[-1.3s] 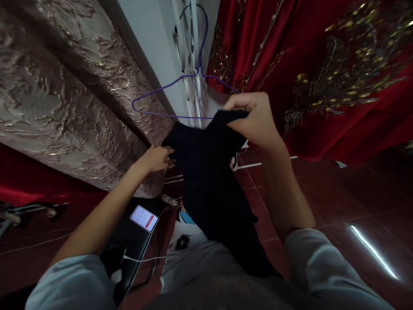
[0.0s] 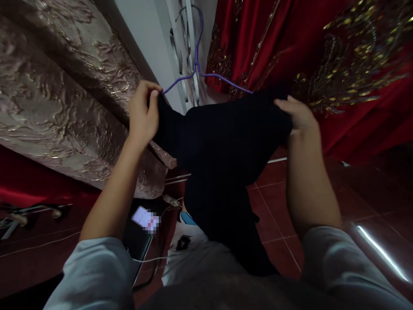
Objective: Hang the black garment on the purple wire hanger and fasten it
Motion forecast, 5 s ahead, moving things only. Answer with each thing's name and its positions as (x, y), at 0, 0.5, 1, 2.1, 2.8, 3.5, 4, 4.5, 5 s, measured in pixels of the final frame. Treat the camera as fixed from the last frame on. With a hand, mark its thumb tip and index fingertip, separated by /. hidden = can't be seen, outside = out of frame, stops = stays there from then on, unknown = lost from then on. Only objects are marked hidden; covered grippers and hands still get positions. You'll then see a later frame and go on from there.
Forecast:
black garment: (219, 164) (218, 155) (219, 151) (205, 154) (210, 154) (210, 153) (209, 156) (206, 164) (211, 179)
purple wire hanger: (197, 76) (196, 77) (209, 40) (167, 44) (174, 83) stops
left hand: (162, 90)/(163, 91) (146, 106)/(150, 108) (177, 114)/(180, 104) (172, 144)/(179, 130) (201, 155)/(202, 146) (202, 174)/(201, 165) (209, 168)/(207, 170) (184, 105)/(180, 106) (168, 140)/(170, 148)

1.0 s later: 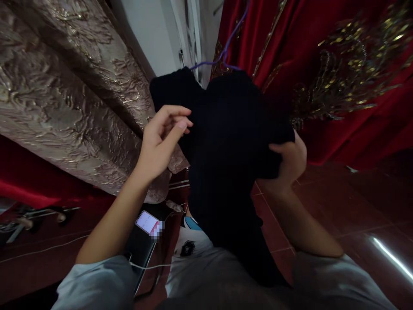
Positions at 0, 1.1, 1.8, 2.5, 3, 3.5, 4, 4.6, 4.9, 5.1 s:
black garment: (225, 155) (211, 158) (215, 159) (215, 157) (214, 161) (212, 168) (216, 183) (219, 199) (217, 202) (218, 204)
purple wire hanger: (219, 64) (181, 63) (185, 95) stops
left hand: (187, 121)/(190, 113) (180, 148)/(186, 136) (206, 160)/(208, 151) (207, 178)/(206, 169) (214, 172)/(212, 174) (192, 114)/(188, 114) (174, 145)/(175, 153) (188, 153)/(205, 165) (189, 170)/(197, 180) (192, 173)/(191, 172)
right hand: (262, 150)/(260, 140) (260, 77)/(257, 91) (228, 158)/(226, 165) (205, 171)/(205, 181) (199, 108)/(192, 119) (202, 122)/(201, 134) (205, 150)/(203, 156) (202, 161)/(204, 160) (200, 168)/(205, 167) (204, 168)/(217, 168)

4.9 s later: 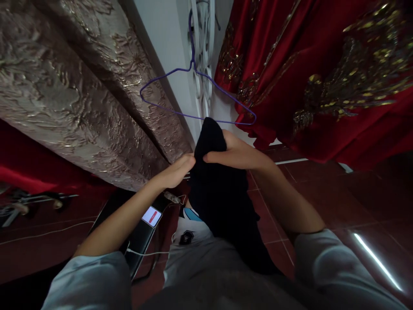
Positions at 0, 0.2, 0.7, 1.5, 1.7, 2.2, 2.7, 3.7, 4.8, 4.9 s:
black garment: (221, 194) (220, 196) (213, 187) (214, 180) (214, 180) (223, 161) (226, 152) (202, 188) (219, 158) (220, 159)
purple wire hanger: (195, 77) (195, 77) (195, 77) (204, 80) (203, 78) (198, 69) (196, 66) (140, 115) (214, 67) (213, 68)
left hand: (193, 161)/(199, 171) (194, 165)/(192, 164) (159, 151)/(153, 157) (151, 121)/(156, 112) (167, 104)/(167, 93) (167, 90)/(158, 80) (163, 92)/(158, 91) (164, 103)/(151, 112) (206, 157)/(213, 139) (206, 154)/(209, 137)
right hand: (205, 158)/(210, 157) (209, 159)/(224, 159) (209, 127)/(209, 127) (227, 127)/(235, 134) (229, 130)/(231, 122) unknown

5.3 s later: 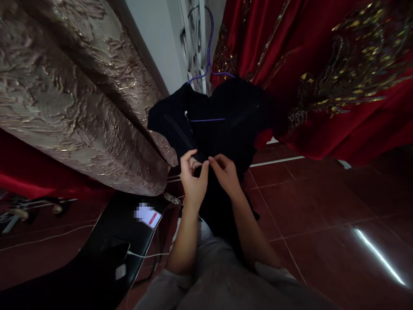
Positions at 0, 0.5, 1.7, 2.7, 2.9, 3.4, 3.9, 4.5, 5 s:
black garment: (214, 151) (217, 150) (219, 151) (216, 169) (222, 179) (223, 193) (215, 180) (219, 179) (228, 160)
left hand: (206, 161)/(197, 151) (214, 167)/(210, 162) (216, 161)/(215, 158) (174, 130)/(172, 140) (197, 139)/(197, 142) (212, 143)/(217, 152) (163, 145)/(159, 150) (175, 107)/(177, 96) (158, 100)/(160, 107)
right hand: (212, 157)/(216, 163) (214, 160)/(216, 170) (214, 90)/(213, 108) (211, 137)/(213, 143) (240, 151)/(238, 154) (214, 147)/(217, 148) (220, 114)/(224, 119) (236, 126)/(238, 123) (276, 87)/(274, 97)

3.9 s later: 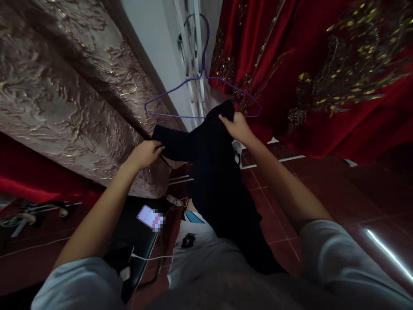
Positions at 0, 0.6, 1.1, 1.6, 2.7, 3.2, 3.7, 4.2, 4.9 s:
black garment: (216, 181) (220, 181) (227, 162) (226, 158) (206, 189) (217, 161) (218, 153) (217, 159) (212, 150)
purple wire hanger: (203, 83) (210, 81) (203, 77) (203, 79) (149, 141) (176, 83) (172, 71) (193, 80) (183, 83)
left hand: (164, 148)/(160, 153) (174, 111)/(176, 100) (157, 105)/(160, 111) (159, 105)/(161, 115) (142, 143)/(149, 145) (186, 152)/(191, 134) (190, 150)/(191, 132) (200, 144)/(193, 142) (188, 155)/(190, 165)
right hand: (220, 116)/(223, 120) (235, 127)/(237, 124) (274, 88)/(272, 98) (295, 79)/(268, 94) (216, 143)/(214, 141) (270, 71)/(259, 88) (269, 62)/(260, 75) (276, 99)/(267, 102) (210, 154)/(208, 165)

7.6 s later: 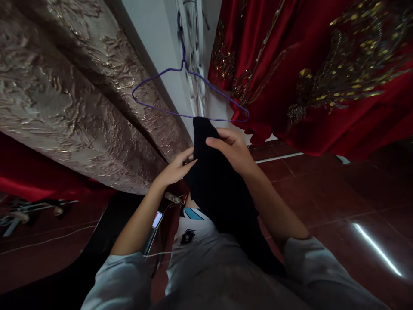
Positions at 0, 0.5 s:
left hand: (200, 161)/(204, 158) (188, 177)/(195, 175)
right hand: (205, 141)/(207, 146) (219, 122)/(232, 134)

